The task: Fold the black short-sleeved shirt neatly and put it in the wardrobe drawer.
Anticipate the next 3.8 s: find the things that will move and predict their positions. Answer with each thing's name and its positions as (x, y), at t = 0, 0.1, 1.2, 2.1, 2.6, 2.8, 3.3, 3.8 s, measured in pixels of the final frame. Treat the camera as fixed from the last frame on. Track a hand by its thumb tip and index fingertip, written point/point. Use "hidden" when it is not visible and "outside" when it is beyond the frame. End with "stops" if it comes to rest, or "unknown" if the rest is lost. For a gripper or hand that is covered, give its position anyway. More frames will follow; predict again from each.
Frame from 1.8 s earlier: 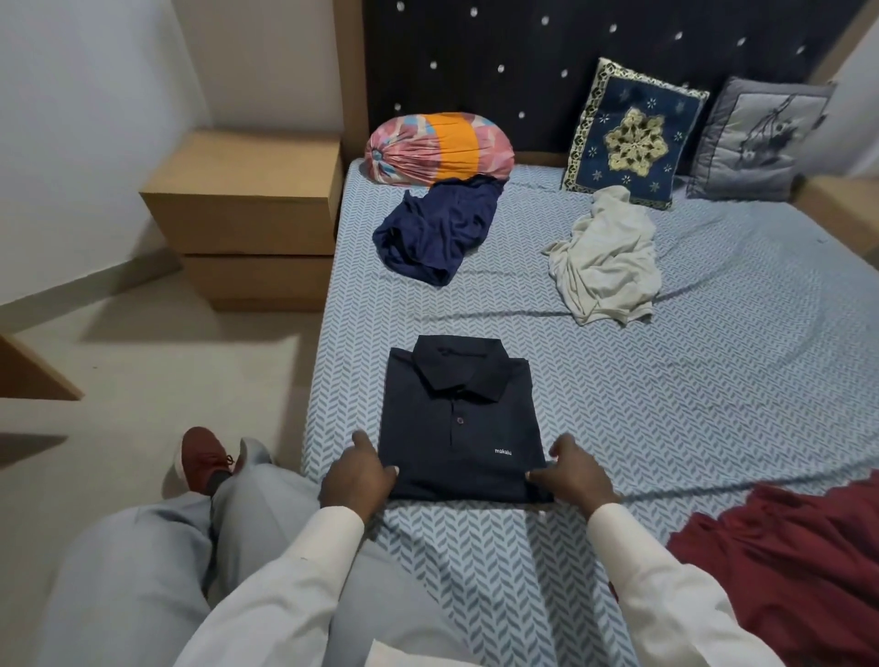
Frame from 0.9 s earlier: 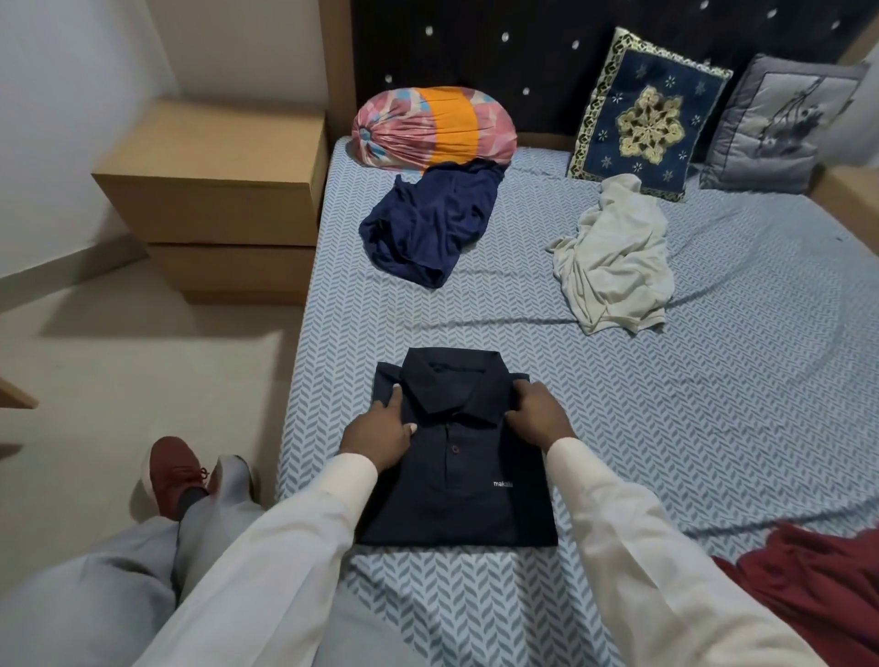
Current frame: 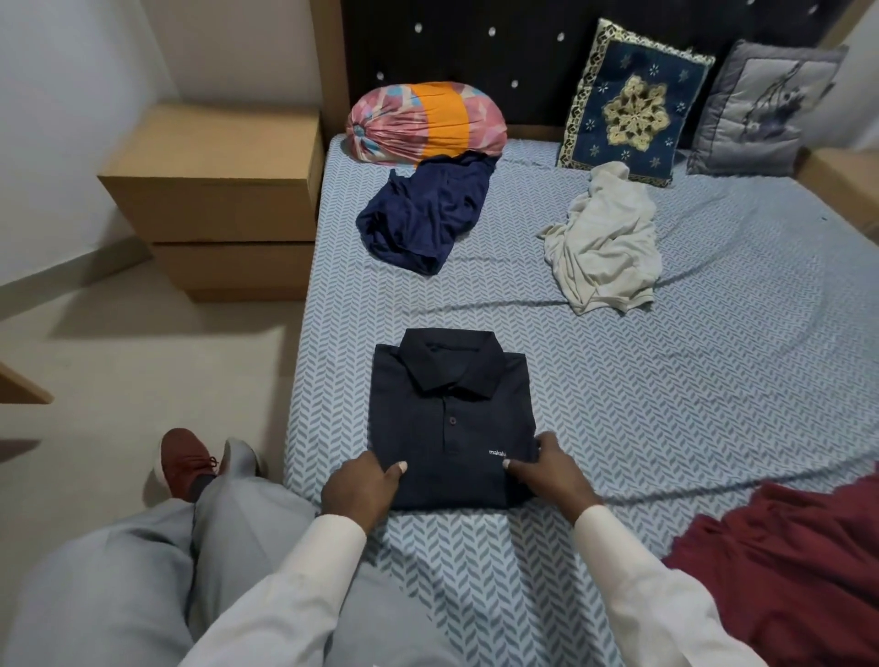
black polo shirt: (450, 422) (452, 424) (455, 418) (391, 408) (126, 296) outside hidden hidden
left hand: (401, 459)/(374, 466) (398, 467)/(378, 471) (402, 414)/(394, 368) (363, 417)/(369, 350) (136, 343)/(171, 257) outside unknown
right hand: (505, 463)/(530, 454) (506, 477)/(524, 467) (502, 409)/(506, 374) (470, 409)/(458, 353) (296, 334)/(298, 256) (127, 208)/(131, 118) outside unknown

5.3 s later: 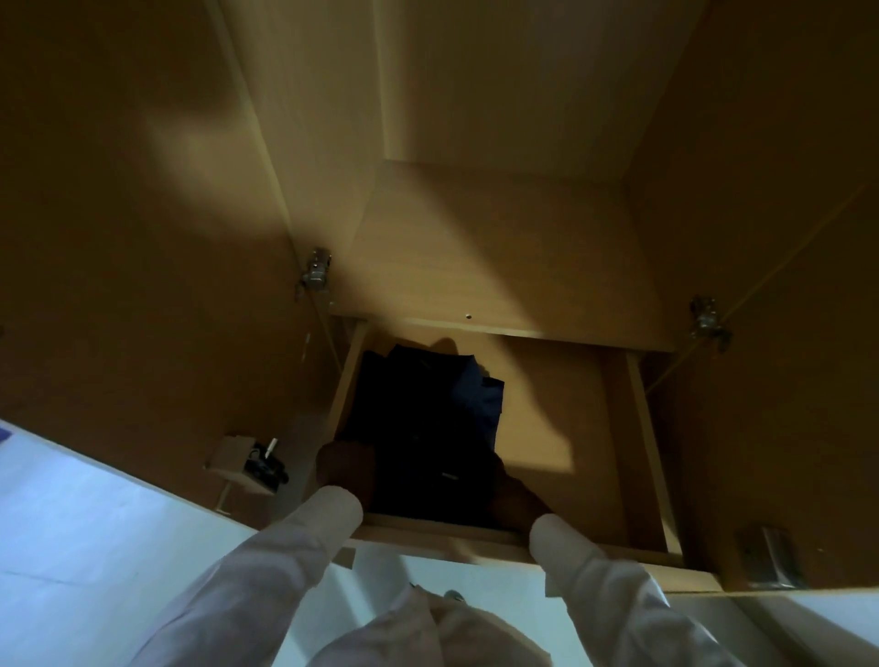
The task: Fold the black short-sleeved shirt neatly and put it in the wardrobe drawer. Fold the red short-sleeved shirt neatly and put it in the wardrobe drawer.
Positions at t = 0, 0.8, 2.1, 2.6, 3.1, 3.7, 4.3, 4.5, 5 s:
black polo shirt: (429, 433) (411, 445) hidden hidden hidden hidden hidden hidden hidden
left hand: (356, 457)/(355, 469) (441, 556)/(446, 541) outside outside outside outside outside outside unknown
right hand: (467, 491)/(485, 444) (508, 509)/(509, 471) outside outside outside outside outside outside unknown

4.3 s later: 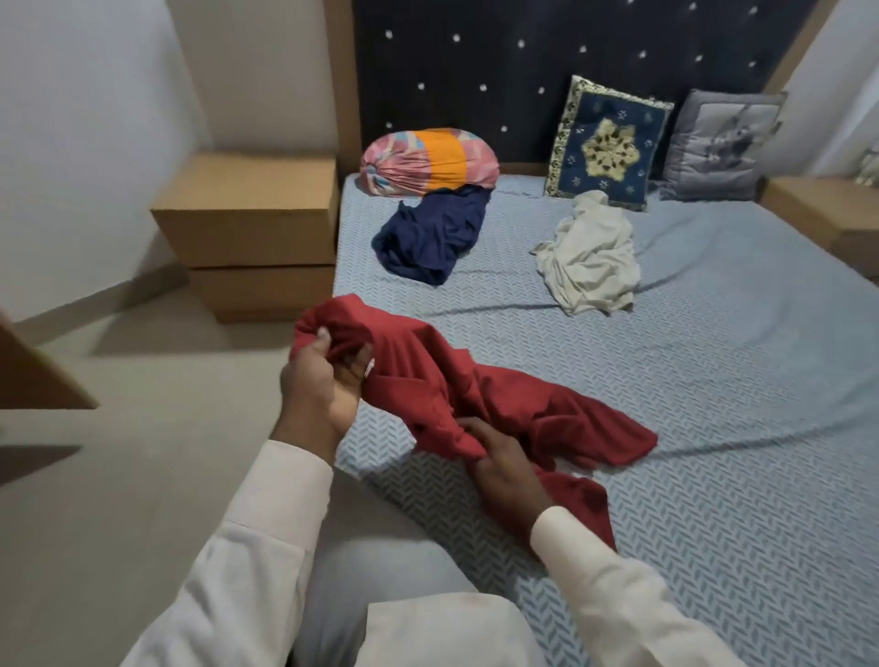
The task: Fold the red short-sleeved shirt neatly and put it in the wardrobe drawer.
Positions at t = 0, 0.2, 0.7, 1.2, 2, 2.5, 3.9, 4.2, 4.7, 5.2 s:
red short-sleeved shirt: (474, 399) (403, 382) (530, 329) (556, 356) (515, 358) (522, 377) (509, 296) (492, 56) (482, 161) (496, 339)
left hand: (329, 330)/(342, 328) (228, 303)/(261, 301) (501, 208)/(505, 214) (461, 434)/(420, 391) (404, 334)/(400, 314) (426, 425)/(430, 419) (379, 270)/(389, 256) outside (334, 240)/(350, 232) (365, 431)/(371, 424)
right hand: (474, 456)/(453, 425) (464, 382)/(447, 379) (623, 340)/(595, 332) (548, 417)/(548, 415) (584, 448)/(588, 433) (677, 459)/(705, 430) (597, 284)/(583, 289) (653, 35)/(657, 26) (642, 203)/(633, 196) (655, 401)/(650, 396)

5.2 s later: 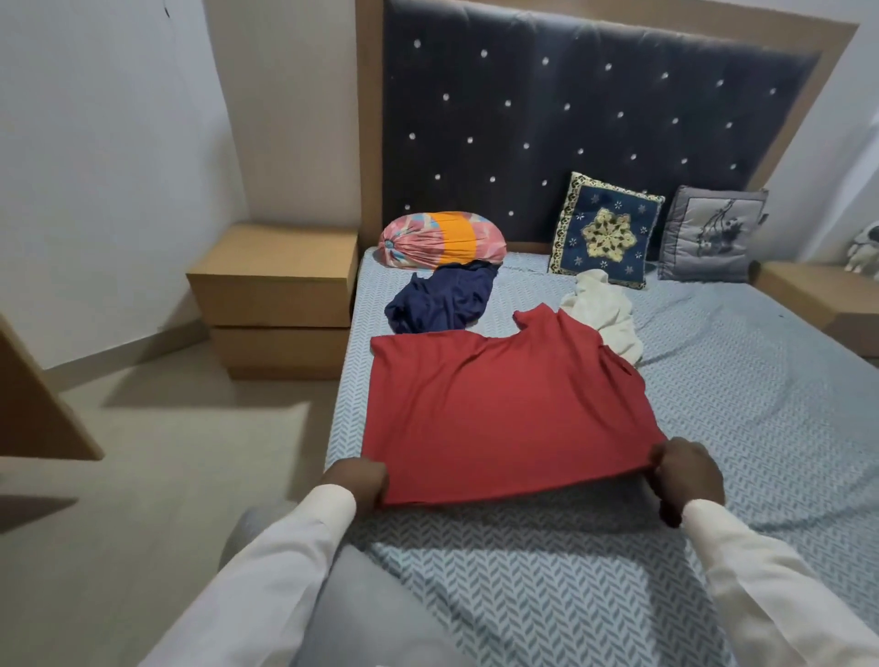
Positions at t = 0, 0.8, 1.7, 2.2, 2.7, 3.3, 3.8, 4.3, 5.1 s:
red short-sleeved shirt: (501, 413) (519, 514) (528, 504) (532, 498) (542, 496) (514, 481) (503, 474) (494, 474) (517, 481)
left hand: (370, 499)/(376, 493) (382, 622)/(370, 605) (510, 570)/(503, 503) (535, 515)/(526, 459) (534, 512)/(521, 436) (422, 394)/(425, 379) (381, 386)/(375, 380) (366, 372)/(355, 366) (485, 576)/(483, 514)
right hand: (663, 483)/(658, 477) (689, 607)/(678, 592) (813, 657)/outside (759, 546)/(768, 549) (686, 436)/(695, 450) (549, 393)/(543, 375) (543, 386)/(542, 380) (542, 381)/(549, 370) (637, 587)/(635, 570)

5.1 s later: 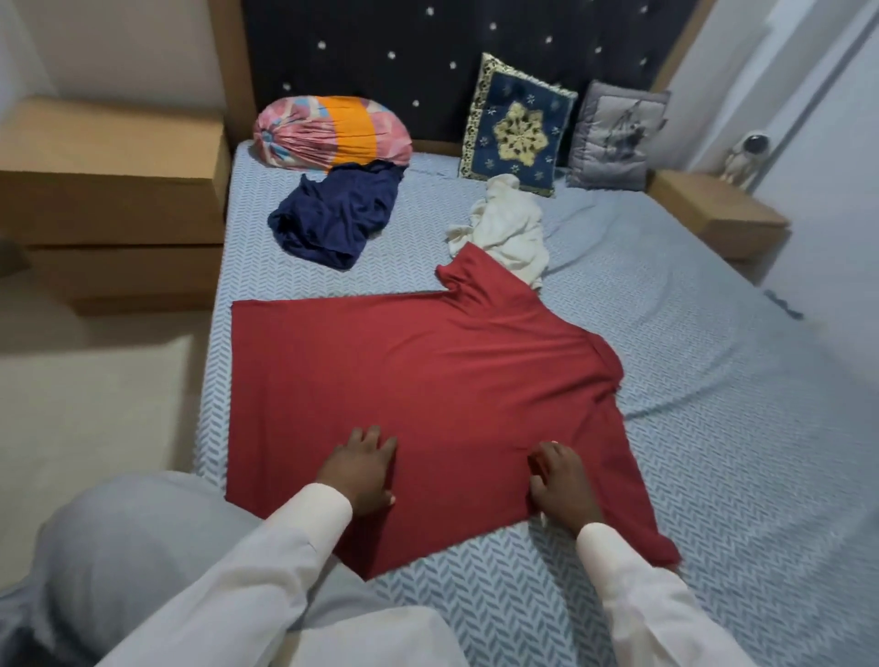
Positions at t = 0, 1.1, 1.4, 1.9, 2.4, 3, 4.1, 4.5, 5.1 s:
red short-sleeved shirt: (426, 399) (435, 411) (432, 409) (440, 414) (439, 422) (442, 425) (437, 369) (432, 365) (429, 372)
left hand: (394, 496)/(391, 436) (376, 579)/(355, 538) (391, 574)/(370, 534) (376, 580)/(371, 543) (340, 557)/(343, 530) (316, 560)/(316, 535) (250, 402)/(247, 410) (383, 425)/(378, 391) (433, 483)/(423, 443)
right hand: (536, 481)/(535, 466) (621, 471)/(640, 477) (642, 455)/(646, 474) (616, 456)/(658, 477) (616, 526)/(646, 541) (553, 535)/(549, 514) (505, 385)/(501, 381) (509, 438)/(533, 407) (598, 322)/(604, 320)

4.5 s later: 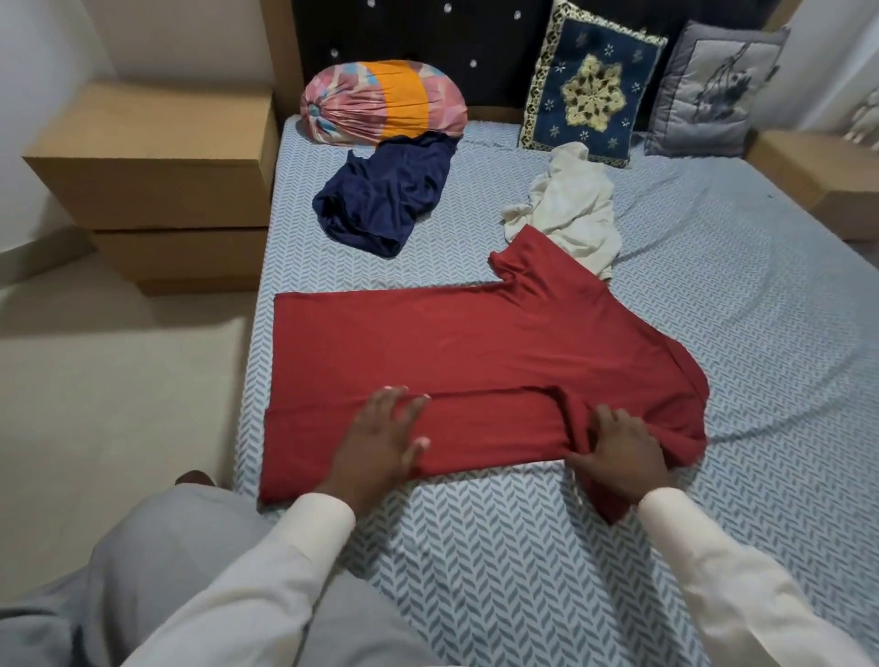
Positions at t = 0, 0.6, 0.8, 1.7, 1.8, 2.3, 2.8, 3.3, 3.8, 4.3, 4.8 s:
red short-sleeved shirt: (481, 371) (477, 378) (478, 376) (494, 376) (493, 376) (491, 375) (498, 377) (499, 383) (494, 380) (487, 379) (481, 382)
left hand: (424, 440)/(420, 400) (478, 506)/(468, 457) (471, 496)/(458, 454) (321, 408)/(293, 413) (313, 410)/(291, 419) (284, 478)/(269, 469) (272, 504)/(254, 490) (290, 433)/(276, 439) (288, 428)/(282, 428) (366, 431)/(354, 385) (462, 470)/(448, 414)
right hand: (565, 458)/(595, 424) (684, 328)/(691, 324) (663, 425)/(683, 416) (624, 409)/(642, 378) (649, 404)/(676, 383) (693, 420)/(703, 417) (712, 416)/(722, 414) (697, 419)/(707, 410) (575, 413)/(570, 406) (550, 423)/(560, 417) (618, 365)/(629, 344)

